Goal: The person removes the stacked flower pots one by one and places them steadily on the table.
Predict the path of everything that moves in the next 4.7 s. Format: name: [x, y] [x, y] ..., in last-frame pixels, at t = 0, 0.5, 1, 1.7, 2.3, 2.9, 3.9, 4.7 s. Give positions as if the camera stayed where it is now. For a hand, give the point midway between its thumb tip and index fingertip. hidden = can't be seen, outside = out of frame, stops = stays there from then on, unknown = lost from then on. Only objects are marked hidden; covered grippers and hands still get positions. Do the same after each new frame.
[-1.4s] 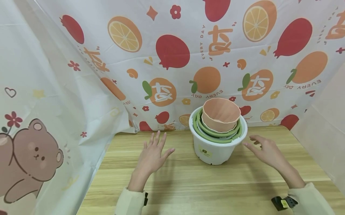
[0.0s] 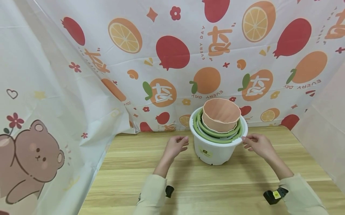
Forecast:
left hand: [179, 137] [184, 136] [189, 135] stops
right hand: [234, 138] [234, 138] [234, 138] [235, 139] [239, 131] [237, 123] [232, 116] [229, 115]

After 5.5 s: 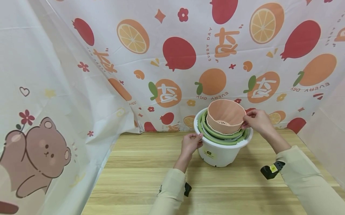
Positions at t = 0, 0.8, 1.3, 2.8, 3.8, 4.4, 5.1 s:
peach plastic flower pot: [226, 116] [228, 114] [231, 111] [253, 107] [273, 111] [279, 116] [277, 128]
right hand: [235, 117] [238, 111] [243, 107] [268, 102] [291, 107] [296, 117] [292, 130]

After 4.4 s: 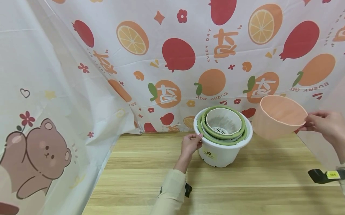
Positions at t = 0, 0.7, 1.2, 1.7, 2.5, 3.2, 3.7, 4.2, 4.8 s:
peach plastic flower pot: [279, 116] [276, 128] [274, 135] [272, 140] [266, 148] [264, 151] [263, 151] stops
right hand: [296, 117] [291, 129] [287, 137] [285, 143] [279, 150] [277, 153] [276, 154] [275, 153] [274, 151]

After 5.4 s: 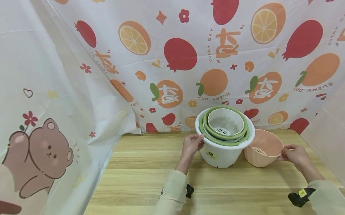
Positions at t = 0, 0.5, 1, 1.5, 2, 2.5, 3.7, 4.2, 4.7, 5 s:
right hand: [275, 151] [274, 148] [272, 147] [273, 146] [274, 144] [274, 141] [264, 131] [259, 129] [253, 126] [250, 126]

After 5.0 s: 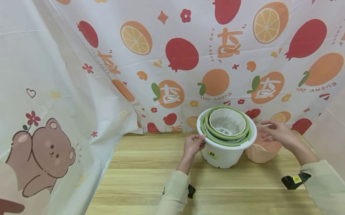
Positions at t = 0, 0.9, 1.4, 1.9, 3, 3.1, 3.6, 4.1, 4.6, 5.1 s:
right hand: [252, 126] [241, 123] [238, 122] [236, 121] stops

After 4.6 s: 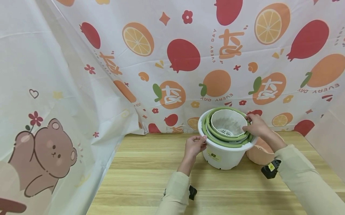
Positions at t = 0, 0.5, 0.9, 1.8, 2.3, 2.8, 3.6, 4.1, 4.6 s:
right hand: [236, 124] [236, 123] [236, 123] [237, 121] [238, 121] [239, 121] [240, 120] [241, 118] [241, 116]

